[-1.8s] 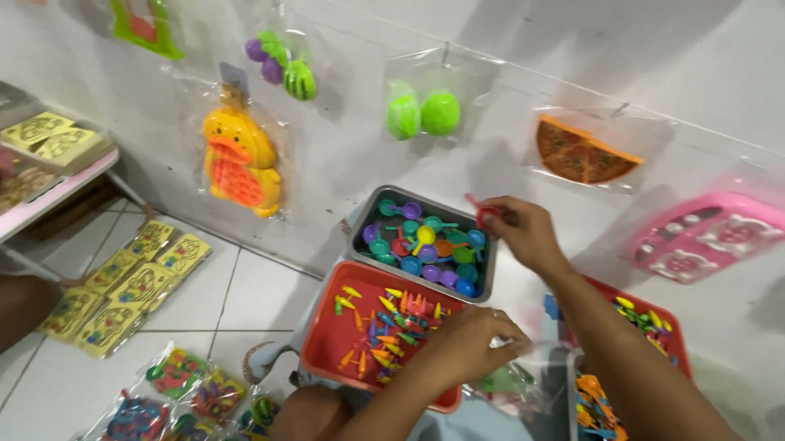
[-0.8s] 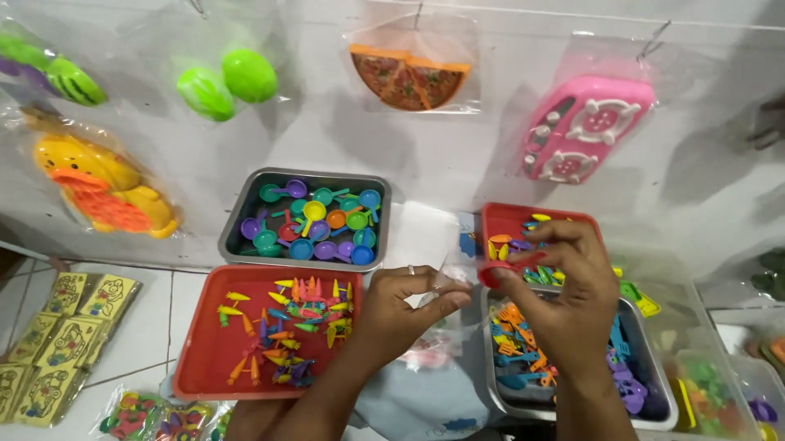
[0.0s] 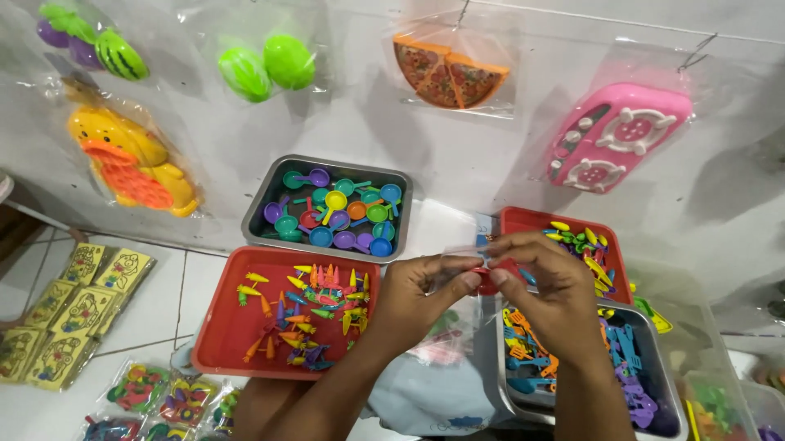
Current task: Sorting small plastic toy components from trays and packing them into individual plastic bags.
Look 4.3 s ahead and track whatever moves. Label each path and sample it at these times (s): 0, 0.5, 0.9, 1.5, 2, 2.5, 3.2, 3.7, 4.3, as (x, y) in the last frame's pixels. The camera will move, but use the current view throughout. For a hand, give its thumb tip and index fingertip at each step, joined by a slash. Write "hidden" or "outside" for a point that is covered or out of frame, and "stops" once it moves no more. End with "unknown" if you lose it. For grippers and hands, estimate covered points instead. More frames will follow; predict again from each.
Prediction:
red toy frying pan: (488, 279) (488, 275) (502, 273) (483, 269) (525, 253) (499, 264) (494, 278) (492, 270) (475, 278)
clear plastic bag of toys: (448, 312) (455, 305) (469, 310) (466, 299) (492, 304) (495, 295) (496, 287) (497, 283) (489, 282)
left hand: (473, 284)/(479, 267) (474, 318)/(475, 267) (477, 309)/(486, 301) (470, 293)/(476, 286) (485, 319)/(496, 311) (486, 301)/(488, 293) (486, 309)/(486, 303) (484, 307)/(486, 287) (483, 308)/(482, 284)
right hand: (495, 279)/(494, 270) (516, 277)/(516, 267) (528, 268)/(523, 262) (501, 262)/(500, 244) (561, 241)/(562, 226) (526, 257)/(529, 229) (528, 248)/(526, 234) (514, 266)/(523, 256) (500, 278)/(505, 264)

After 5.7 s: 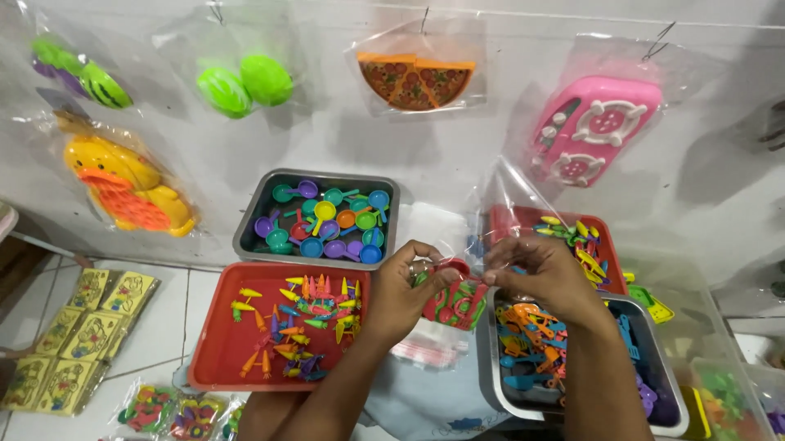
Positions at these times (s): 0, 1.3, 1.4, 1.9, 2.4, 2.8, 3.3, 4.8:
red toy frying pan: (451, 268) (487, 271) (486, 276) (475, 286) (475, 284) (464, 290) (427, 312) (407, 289)
clear plastic bag of toys: (470, 272) (486, 266) (486, 270) (478, 280) (476, 282) (467, 274) (434, 306) (422, 288)
left hand: (458, 272)/(444, 258) (466, 289)/(457, 260) (470, 299)/(466, 267) (457, 296)/(459, 283) (458, 290)/(458, 277) (451, 295)/(451, 284) (414, 308)/(409, 272) (399, 243)/(392, 239)
right hand: (491, 279)/(491, 259) (494, 254)/(496, 253) (492, 257)/(494, 253) (473, 277)/(470, 260) (479, 272)/(475, 251) (495, 257)/(481, 244) (498, 293)/(494, 277) (769, 433)/(783, 436)

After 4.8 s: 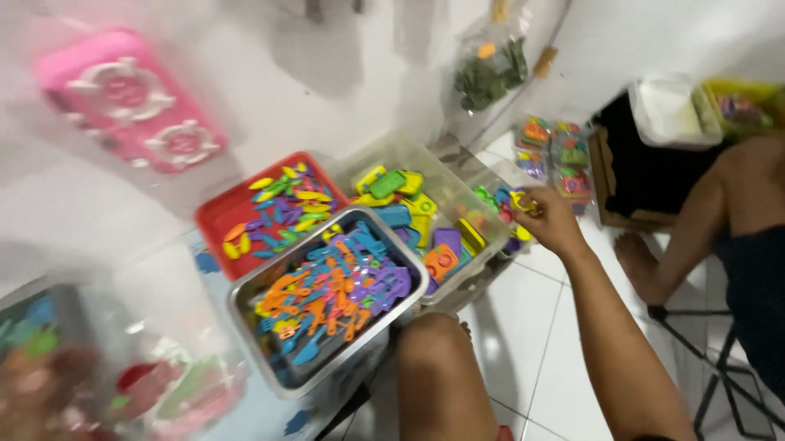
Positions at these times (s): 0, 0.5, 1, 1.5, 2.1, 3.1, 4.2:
red toy frying pan: (139, 380) (56, 422) (65, 435) hidden hidden hidden (130, 410)
clear plastic bag of toys: (159, 361) (56, 403) (60, 405) (59, 429) (73, 416) (102, 406) (122, 397)
yellow toy pot: (524, 201) (204, 277) (102, 275) outside outside (84, 362) (109, 341)
left hand: (52, 367)/(76, 349) (23, 386)/(46, 354) (21, 390)/(47, 359) (43, 406)/(56, 381) (70, 403)/(76, 366) (110, 387)/(123, 370) (124, 396)/(137, 374)
right hand: (513, 217)/(520, 212) (226, 286)/(216, 286) (123, 278)/(92, 246) (23, 323)/outside (1, 396)/outside (70, 341)/(71, 323) (101, 307)/(94, 300)

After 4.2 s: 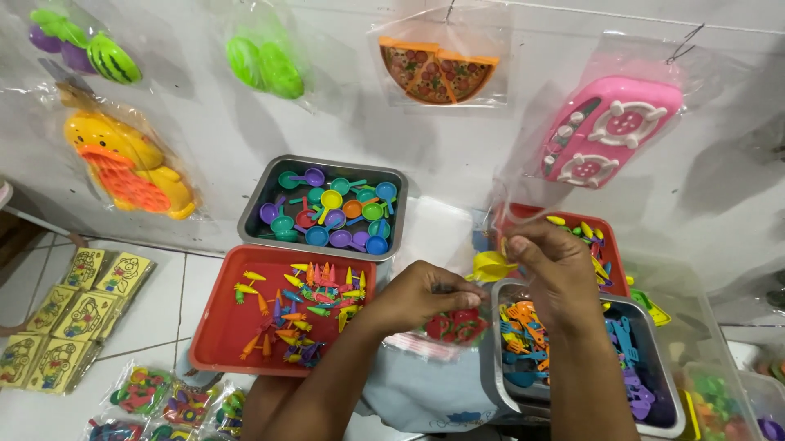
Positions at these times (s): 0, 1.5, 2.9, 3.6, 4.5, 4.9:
red toy frying pan: (464, 315) (463, 304) (482, 291) (486, 281) (484, 282) (479, 274)
clear plastic bag of toys: (466, 303) (467, 287) (481, 278) (478, 275) (477, 272) (473, 264)
yellow toy pot: (492, 265) (464, 257) (481, 260) (467, 255) (466, 255) (464, 245)
left hand: (472, 304)/(478, 296) (471, 288)/(476, 270) (463, 289)/(469, 272) (465, 282)/(462, 265) (464, 267)/(466, 255) (452, 250)/(460, 234)
right hand: (516, 243)/(510, 235) (492, 256)/(488, 245) (496, 256)/(498, 240) (491, 255)/(495, 235) (488, 259)/(488, 252) (486, 260)/(486, 247)

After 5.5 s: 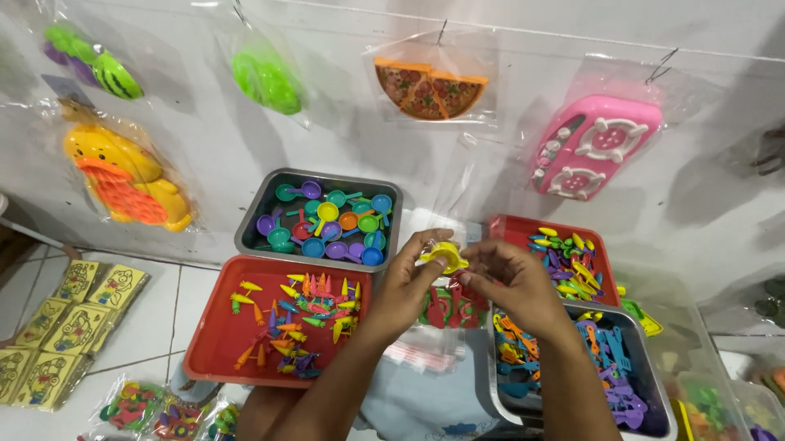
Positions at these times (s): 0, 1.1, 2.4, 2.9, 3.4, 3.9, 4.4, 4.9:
red toy frying pan: (464, 287) (480, 281) (484, 289) (478, 290) (477, 287) hidden hidden hidden
clear plastic bag of toys: (454, 276) (471, 274) (467, 277) (461, 277) (457, 278) (450, 268) (455, 282) (450, 289)
yellow toy pot: (444, 257) (458, 257) (458, 267) (456, 268) (452, 267) (440, 277) (446, 284) (446, 272)
left hand: (441, 259)/(448, 238) (438, 258)/(440, 251) (443, 275)/(443, 265) (445, 264)/(443, 256) (446, 264)/(447, 246) (445, 262)/(441, 248) (453, 276)/(451, 255) (458, 285)/(454, 251)
right hand: (462, 284)/(461, 257) (477, 269)/(478, 253) (476, 269)/(472, 259) (477, 272)/(475, 265) (476, 267)/(477, 259) (471, 264)/(475, 262) (472, 265)/(482, 260) (474, 257)/(480, 259)

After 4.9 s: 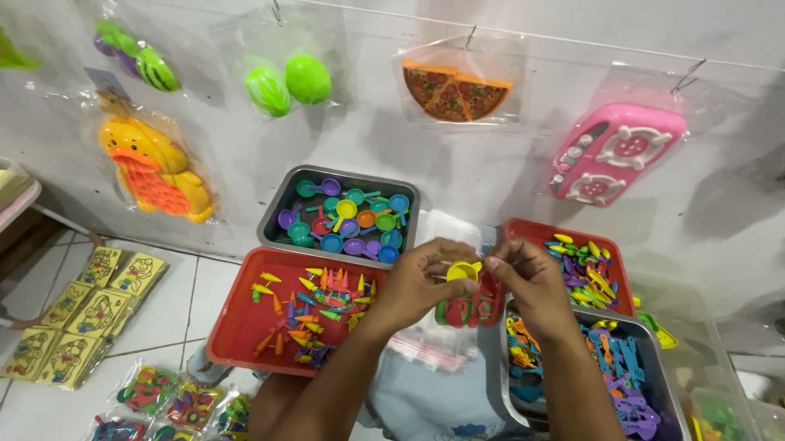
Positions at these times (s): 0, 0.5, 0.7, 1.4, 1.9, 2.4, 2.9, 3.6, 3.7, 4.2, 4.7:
red toy frying pan: hidden (487, 287) (489, 290) (471, 303) (297, 227) (193, 237) (169, 243) (214, 236) (222, 237) (228, 237) (262, 236)
clear plastic bag of toys: (466, 290) (476, 277) (477, 278) (455, 296) (282, 240) (182, 248) (154, 252) (196, 245) (204, 243) (214, 242) (247, 242)
yellow toy pot: (462, 273) (458, 275) (458, 277) (442, 296) (270, 243) (176, 262) (152, 269) (194, 259) (200, 260) (204, 260) (239, 254)
left hand: (475, 286)/(472, 253) (470, 289)/(468, 265) (469, 297)/(474, 269) (446, 268)/(464, 263) (258, 213)/(277, 198) (126, 229)/(150, 215) (91, 241)/(110, 228) (147, 223)/(169, 219) (153, 222)/(171, 219) (158, 217)/(178, 212) (205, 220)/(227, 209)
right hand: (491, 260)/(497, 262) (493, 275)/(491, 263) (499, 276)/(494, 265) (474, 310)/(470, 260) (470, 311)/(463, 276) (445, 315)/(439, 287) (421, 285)/(427, 259) (407, 280)/(407, 256) (404, 279)/(403, 255) (397, 267)/(398, 246) (426, 280)/(429, 258)

